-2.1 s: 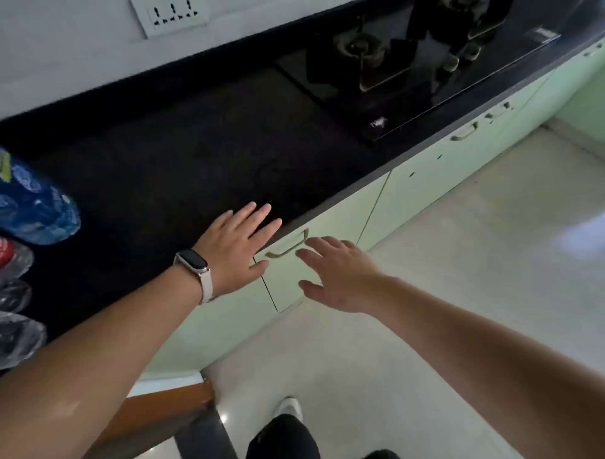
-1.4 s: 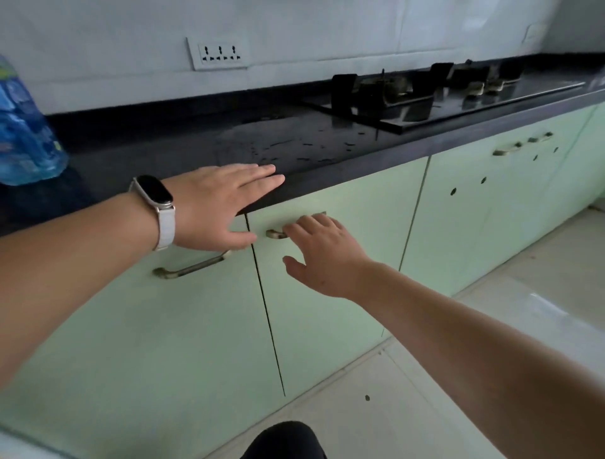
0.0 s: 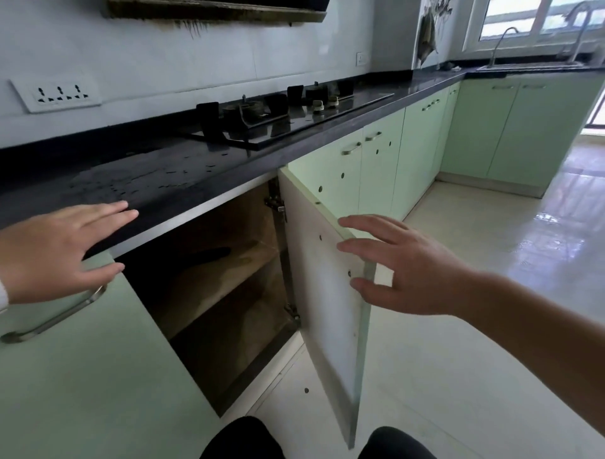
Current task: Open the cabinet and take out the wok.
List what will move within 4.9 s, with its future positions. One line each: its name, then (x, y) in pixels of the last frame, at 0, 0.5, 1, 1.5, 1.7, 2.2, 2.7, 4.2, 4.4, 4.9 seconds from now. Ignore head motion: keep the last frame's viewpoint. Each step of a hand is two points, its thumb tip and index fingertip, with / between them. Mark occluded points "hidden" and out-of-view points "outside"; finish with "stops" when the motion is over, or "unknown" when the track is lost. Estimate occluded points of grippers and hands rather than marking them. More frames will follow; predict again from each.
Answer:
light green cabinet door: (327, 293) (348, 285) (351, 274) (350, 252) stops
dark wok with black handle: (165, 267) (165, 267) (165, 267) (165, 267) (165, 267) (157, 268) (160, 277) (193, 267) (198, 267) (230, 282)
right hand: (355, 274)/(340, 242) (414, 250)/(396, 224) (418, 231)/(411, 209) (268, 270)/(262, 250) (221, 272)/(216, 249) (175, 273)/(176, 257) (199, 287)/(201, 285) (234, 350)/(229, 331) (242, 355)/(236, 336) (282, 381)/(276, 372)

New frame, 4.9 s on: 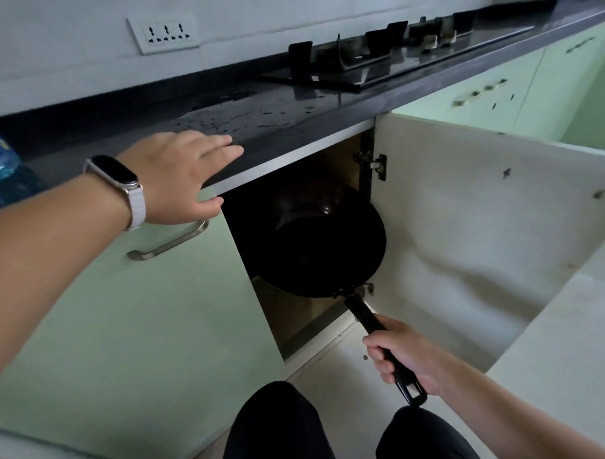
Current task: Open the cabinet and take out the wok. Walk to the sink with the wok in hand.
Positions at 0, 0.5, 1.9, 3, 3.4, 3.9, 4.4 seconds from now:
dark wok with black handle: (314, 237) (355, 248) (442, 164) hidden hidden hidden outside
left hand: (220, 199)/(234, 147) (388, 342)/(376, 325) outside unknown
right hand: (364, 346)/(356, 336) (414, 377)/(405, 365) unknown

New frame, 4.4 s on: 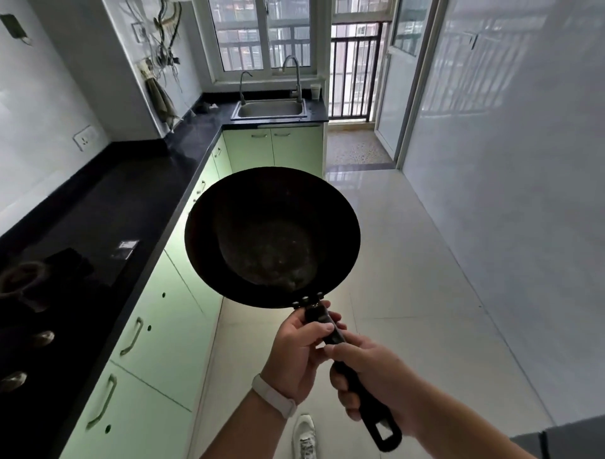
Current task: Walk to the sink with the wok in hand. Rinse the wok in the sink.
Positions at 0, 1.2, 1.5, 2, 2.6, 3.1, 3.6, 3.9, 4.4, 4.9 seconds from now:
dark wok with black handle: (272, 238) (301, 112) (310, 89) (303, 85) (296, 72) (306, 71) (303, 70) (292, 75) (276, 79) (274, 83)
left hand: (331, 332)/(335, 311) (326, 149)/(326, 152) (334, 123)/(335, 126) (324, 110)/(325, 113) (314, 93)/(317, 96) (327, 86)/(327, 89) (325, 85)/(324, 84) (316, 88)/(315, 87) (299, 89)/(299, 88) (297, 91)/(296, 92)
right hand: (322, 349)/(312, 348) (320, 153)/(316, 157) (330, 127)/(327, 128) (321, 114)/(319, 114) (311, 95)/(310, 94) (326, 91)/(325, 94) (329, 85)/(327, 88) (320, 86)/(319, 89) (303, 88)/(300, 91) (301, 90)/(299, 91)

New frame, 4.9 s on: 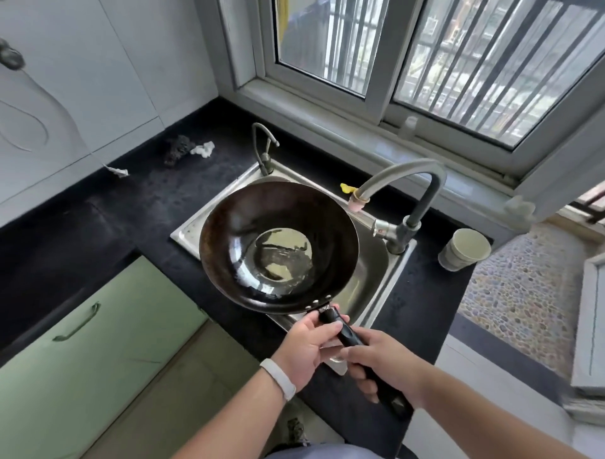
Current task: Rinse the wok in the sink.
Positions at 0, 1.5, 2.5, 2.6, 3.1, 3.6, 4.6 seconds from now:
dark wok with black handle: (279, 247) (303, 239) (307, 248) (307, 251) (311, 252) (297, 250) (273, 235)
left hand: (338, 323)/(342, 313) (375, 230)/(372, 225) (363, 228)/(363, 226) (366, 234)/(363, 229) (346, 294)/(347, 289) (335, 301)/(338, 309) (323, 293)/(314, 290)
right hand: (340, 357)/(331, 352) (358, 333)/(351, 326) (362, 337)/(356, 330) (362, 338)/(357, 331) (359, 342)/(356, 335) (349, 339)/(343, 330) (329, 316)/(327, 314)

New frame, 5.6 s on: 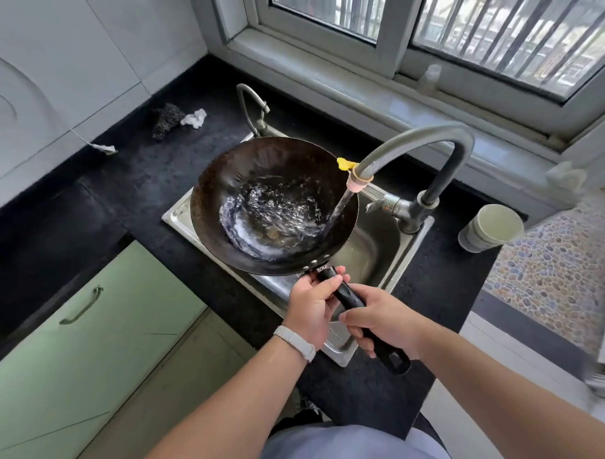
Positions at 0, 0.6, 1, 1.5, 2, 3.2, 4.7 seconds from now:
dark wok with black handle: (275, 206) (294, 197) (308, 201) (294, 225) (272, 231) (263, 193) (283, 229)
left hand: (339, 280)/(338, 270) (351, 275)/(351, 266) (356, 274)/(359, 267) (346, 279)/(337, 279) (338, 293)/(325, 287) (330, 271)/(316, 261) (341, 271)/(348, 270)
right hand: (343, 320)/(334, 308) (356, 311)/(340, 297) (356, 304)/(343, 292) (349, 316)/(341, 315) (334, 324)/(331, 321) (328, 304)/(319, 291) (356, 297)/(350, 281)

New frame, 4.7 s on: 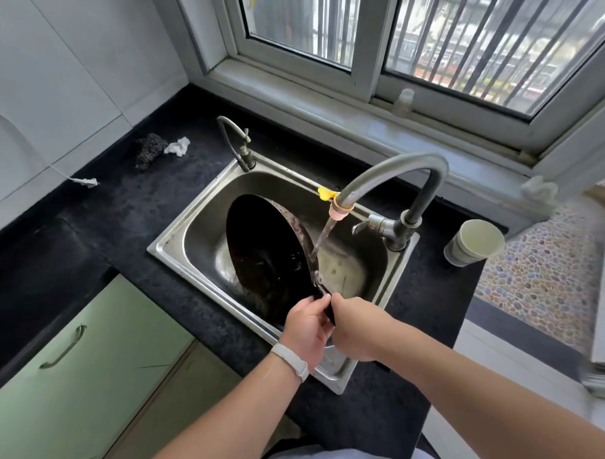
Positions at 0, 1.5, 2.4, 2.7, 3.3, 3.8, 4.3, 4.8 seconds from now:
dark wok with black handle: (270, 257) (284, 286) (268, 283) (267, 277) (284, 277) (268, 275) stops
left hand: (330, 297)/(337, 295) (350, 363)/(357, 353) (353, 367)/(347, 356) (352, 365)/(349, 356) (360, 368)/(360, 358) (355, 356)/(349, 344) (349, 351)/(351, 341) (348, 352)/(350, 344)
right hand: (346, 323)/(340, 305) (342, 379)/(344, 344) (343, 390)/(331, 382) (346, 390)/(332, 374) (354, 392)/(341, 363) (346, 389)/(335, 356) (344, 384)/(338, 341) (346, 382)/(339, 351)

